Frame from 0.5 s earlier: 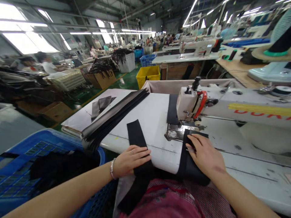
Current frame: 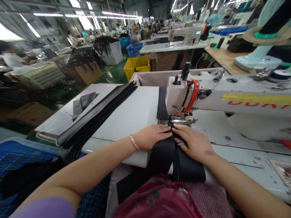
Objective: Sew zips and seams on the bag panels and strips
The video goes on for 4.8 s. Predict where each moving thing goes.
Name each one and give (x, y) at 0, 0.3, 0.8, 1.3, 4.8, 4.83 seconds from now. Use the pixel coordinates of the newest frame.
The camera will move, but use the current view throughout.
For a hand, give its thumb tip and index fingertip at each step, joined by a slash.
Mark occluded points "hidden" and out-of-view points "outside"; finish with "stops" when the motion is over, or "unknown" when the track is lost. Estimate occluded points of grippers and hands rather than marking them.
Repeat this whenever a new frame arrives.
black fabric strip: (161, 157) (164, 154) (163, 152) (163, 153) hidden hidden
left hand: (161, 143)/(171, 134) (164, 139)/(175, 133) (162, 137)/(175, 131) (164, 135)/(175, 130) unknown
right hand: (179, 139)/(174, 130) (179, 139)/(175, 130) (179, 138)/(175, 129) (179, 137)/(175, 128) outside outside

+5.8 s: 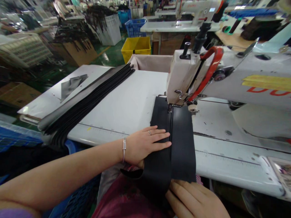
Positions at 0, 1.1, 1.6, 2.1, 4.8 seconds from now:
black panel with zipper: (183, 145) (183, 131) (183, 128) (182, 150) (184, 151)
black fabric strip: (158, 154) (161, 137) (159, 129) (160, 120) hidden
metal thread snips: hidden (178, 182) (176, 174) (181, 130) outside
left hand: (150, 169)/(171, 145) (154, 147)/(171, 130) (158, 132)/(173, 117) (153, 146)/(171, 136) unknown
right hand: (183, 197)/(167, 193) (175, 172)/(170, 165) (175, 164)/(168, 155) (178, 128)/(175, 125) outside/(168, 203)

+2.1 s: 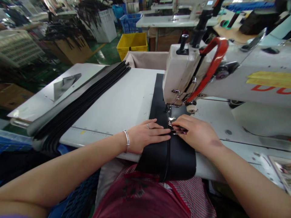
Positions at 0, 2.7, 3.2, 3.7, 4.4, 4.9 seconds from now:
black panel with zipper: (181, 151) (183, 153) (183, 147) (182, 137) (180, 125) (180, 119)
black fabric strip: (157, 121) hidden (156, 140) (157, 129) (158, 112) (158, 103)
metal thread snips: (179, 130) outside hidden hidden (177, 182) (177, 158)
right hand: (177, 129)/(174, 126) outside/(168, 211) outside/(168, 217) unknown

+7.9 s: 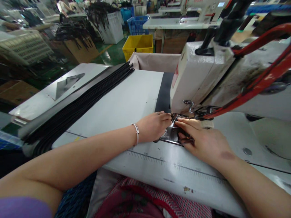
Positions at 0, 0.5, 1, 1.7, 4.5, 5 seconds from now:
black panel with zipper: (170, 88) (171, 85) (172, 84) (175, 82) (168, 85) (168, 85)
black fabric strip: (164, 94) (164, 93) (164, 94) (167, 100) (159, 96) (159, 96)
metal thread snips: (186, 140) (185, 139) (186, 139) (191, 134) hidden hidden
left hand: (168, 128)/(172, 126) (168, 126)/(172, 124) (168, 125)/(172, 124) (173, 91)/(167, 85) unknown

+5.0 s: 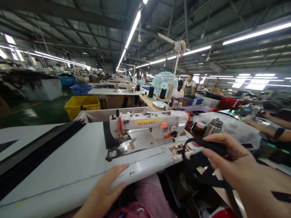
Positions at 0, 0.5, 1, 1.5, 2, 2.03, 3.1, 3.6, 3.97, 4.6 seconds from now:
black zipper tape: (194, 166) (129, 171) (132, 165) (132, 165) (130, 168) (130, 169) (126, 168) stops
black fabric strip: hidden hidden hidden (5, 165) (69, 201) (69, 201) (108, 182) (114, 174) (115, 172) (116, 171)
black fabric strip: hidden hidden hidden hidden outside outside (57, 176) stops
metal thread snips: hidden (141, 185) (137, 164) (138, 164) (133, 162) (133, 162) (129, 156) stops

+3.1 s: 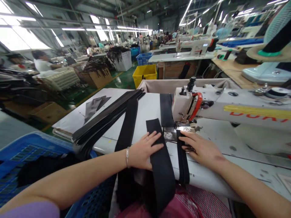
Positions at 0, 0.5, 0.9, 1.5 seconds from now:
black fabric strip: (161, 165) (168, 161) (170, 158) (171, 158)
left hand: (156, 172)/(165, 149) (166, 147)/(179, 146) (168, 148)/(181, 142) (167, 147)/(180, 139)

